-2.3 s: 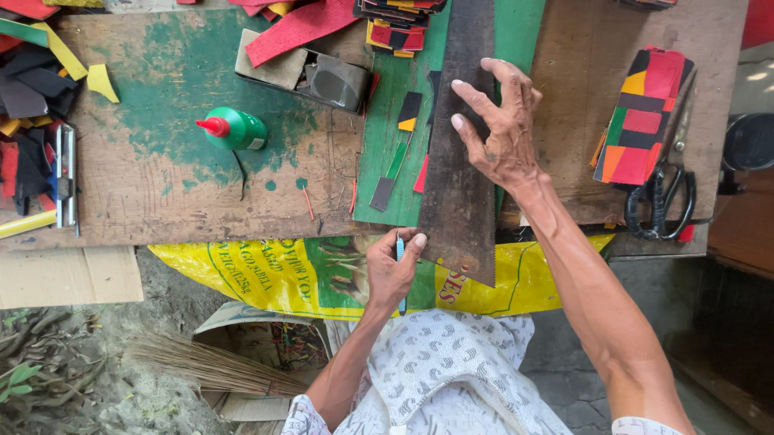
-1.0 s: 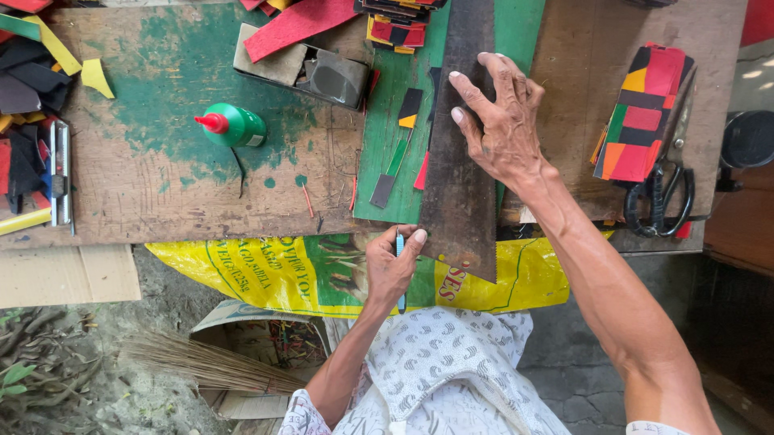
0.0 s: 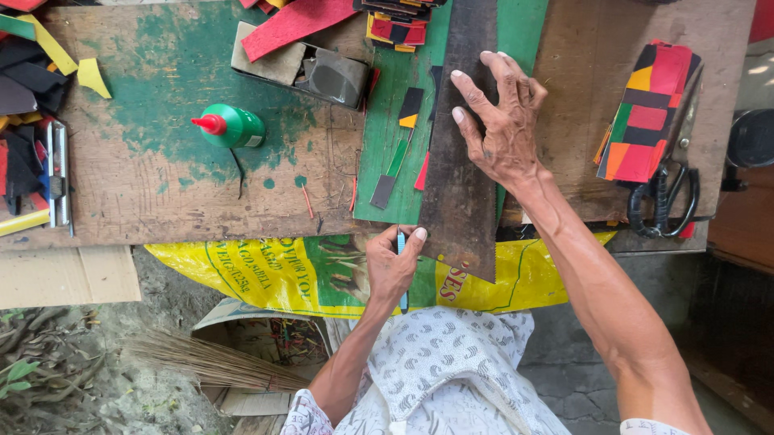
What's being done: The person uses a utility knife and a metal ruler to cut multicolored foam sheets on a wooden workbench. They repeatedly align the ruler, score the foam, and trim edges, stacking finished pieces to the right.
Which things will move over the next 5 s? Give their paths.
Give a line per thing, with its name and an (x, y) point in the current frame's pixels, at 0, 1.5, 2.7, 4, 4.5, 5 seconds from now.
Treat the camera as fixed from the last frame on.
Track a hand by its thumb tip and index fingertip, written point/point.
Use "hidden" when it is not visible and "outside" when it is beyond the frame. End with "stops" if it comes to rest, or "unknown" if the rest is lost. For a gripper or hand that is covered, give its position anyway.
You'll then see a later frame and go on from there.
blue utility knife: (402, 251) (423, 97) (434, 87) (423, 167) (417, 206) (389, 205)
dark metal saw blade ruler: (462, 149) (462, 128) stops
left hand: (421, 231)/(422, 237) (428, 103)/(432, 87) (438, 87)/(435, 94) (424, 172)/(421, 177) (417, 216)/(417, 207) (396, 207)/(401, 195)
right hand: (458, 114)/(456, 78) (441, 173)/(454, 75) (440, 169)/(448, 73) stops

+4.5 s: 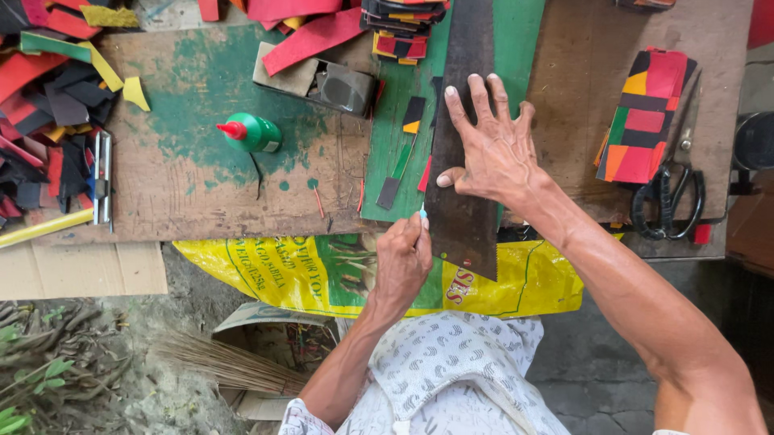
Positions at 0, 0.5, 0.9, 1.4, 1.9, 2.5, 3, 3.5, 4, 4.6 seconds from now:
blue utility knife: (423, 219) (397, 216) (431, 108) (437, 109) (434, 123) (430, 165) (422, 216) (415, 226) (433, 104) (435, 109)
left hand: (424, 227)/(424, 219) (403, 218)/(408, 208) (435, 109)/(440, 105) (437, 109)/(435, 117) (435, 131)/(431, 140) (431, 172)/(431, 174) (423, 222)/(423, 209) (414, 232)/(415, 219) (436, 104)/(441, 117) (437, 111)/(434, 121)

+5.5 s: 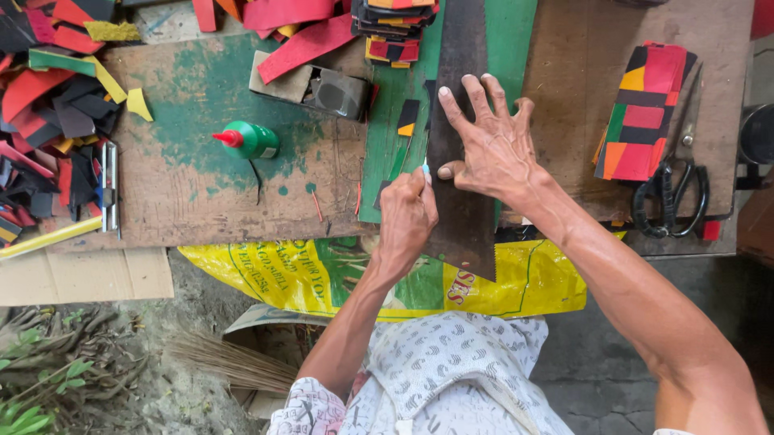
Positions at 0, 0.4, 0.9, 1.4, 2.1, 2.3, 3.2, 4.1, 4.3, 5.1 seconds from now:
blue utility knife: (426, 172) (421, 166) (422, 154) (426, 156) (423, 187) (422, 189) (422, 197) (420, 178) (420, 170) (422, 184)
left hand: (425, 180)/(425, 181) (423, 171)/(424, 169) (422, 157)/(424, 156) (426, 162)/(427, 165) (423, 197)/(424, 201) (422, 197)/(422, 197) (422, 211)/(424, 207) (420, 182)/(421, 171) (420, 172)/(421, 171) (425, 188)/(424, 193)
right hand: (446, 178)/(444, 93) (443, 178)/(432, 98) stops

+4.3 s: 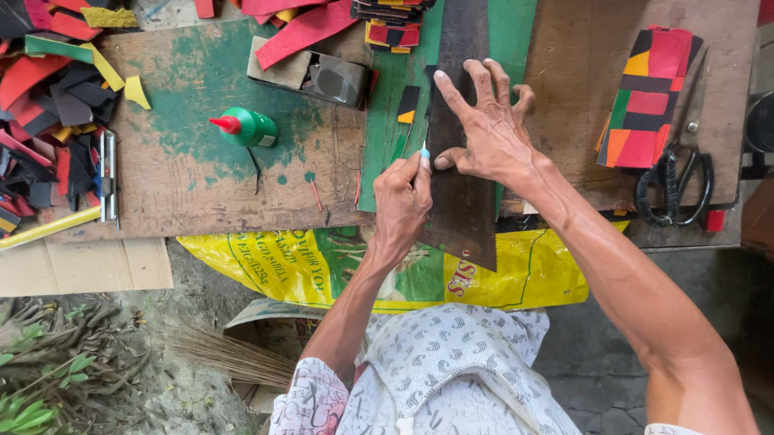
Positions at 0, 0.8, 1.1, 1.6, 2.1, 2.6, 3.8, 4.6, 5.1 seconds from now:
blue utility knife: (424, 157) (427, 172) (425, 184) (406, 187) (353, 190) (294, 244) (361, 245) (378, 258) (342, 115)
dark metal saw blade ruler: (463, 139) (466, 138) (467, 137) (464, 135) (461, 133) (465, 136) (414, 150) (448, 146) (429, 146)
patchwork foam piece with yellow triangle: hidden hidden hidden hidden hidden hidden (476, 135) (624, 139) (624, 139)
patchwork foam piece with orange end: hidden hidden hidden hidden hidden hidden hidden outside (467, 1)
red and black foam strip: (427, 144) (427, 144) (427, 144) (427, 144) (359, 168) (344, 180) stops
left hand: (425, 159)/(426, 158) (429, 176)/(428, 181) (426, 197)/(427, 195) (421, 191)/(407, 183) (365, 186)/(358, 193) (302, 227)/(306, 233) (371, 230)/(383, 221) (391, 239)/(399, 250) (350, 126)/(345, 118)
right hand: (442, 171)/(441, 78) (440, 170)/(437, 83) (442, 168)/(437, 81) (438, 169)/(450, 72) (437, 164)/(455, 72) (426, 144)/(417, 125) (509, 102)/(535, 67) outside outside

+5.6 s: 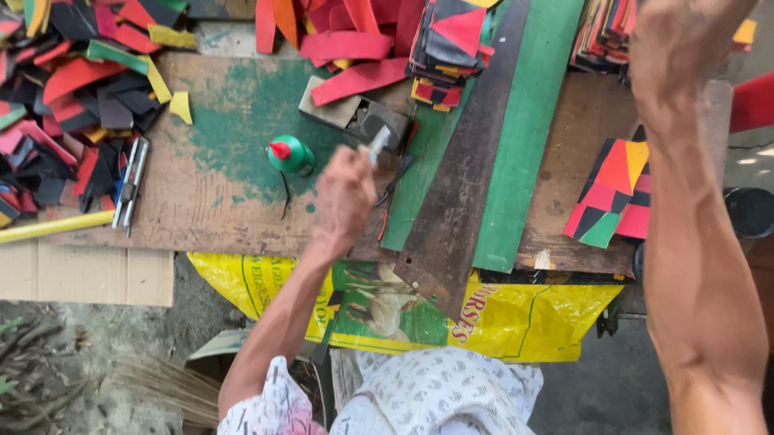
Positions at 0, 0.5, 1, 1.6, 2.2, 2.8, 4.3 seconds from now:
blue utility knife: (373, 155) (362, 182) (345, 167) (339, 190) (349, 259) (323, 257) (397, 285)
dark metal saw blade ruler: (463, 175) (463, 175) (463, 175) (463, 175) (463, 175) (425, 209) (469, 203)
patchwork foam piece with orange end: (504, 142) (523, 199) (472, 194) (486, 201) (491, 206) (487, 198) (444, 173)
left hand: (369, 157)/(368, 157) (362, 152)/(371, 175) (351, 148)/(356, 165) (341, 186)/(350, 202) (360, 264)/(357, 262) (345, 248)/(347, 238) (417, 278)/(418, 272)

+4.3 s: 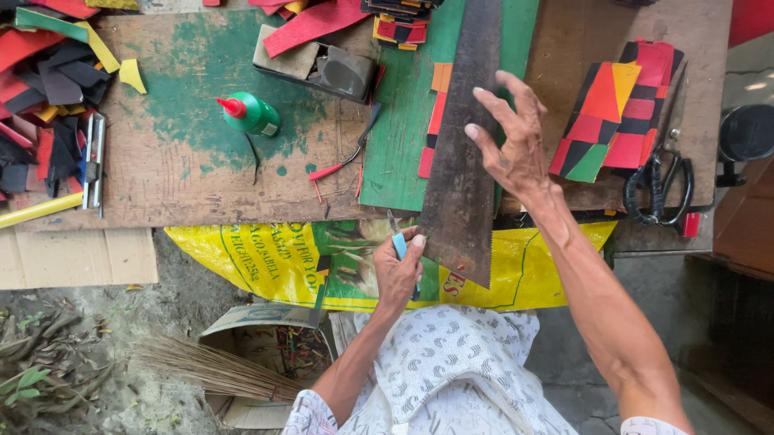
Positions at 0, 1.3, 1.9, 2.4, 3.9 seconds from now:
dark metal saw blade ruler: (466, 151) (471, 158) (440, 157) (459, 157) (463, 142)
patchwork foam piece with orange end: (434, 121) (434, 121) (468, 127) (436, 120) (436, 120)
right hand: (468, 130)/(480, 93) (462, 93)/(463, 69) (458, 200)/(464, 144) (498, 155)/(499, 115) (459, 114)/(467, 83)

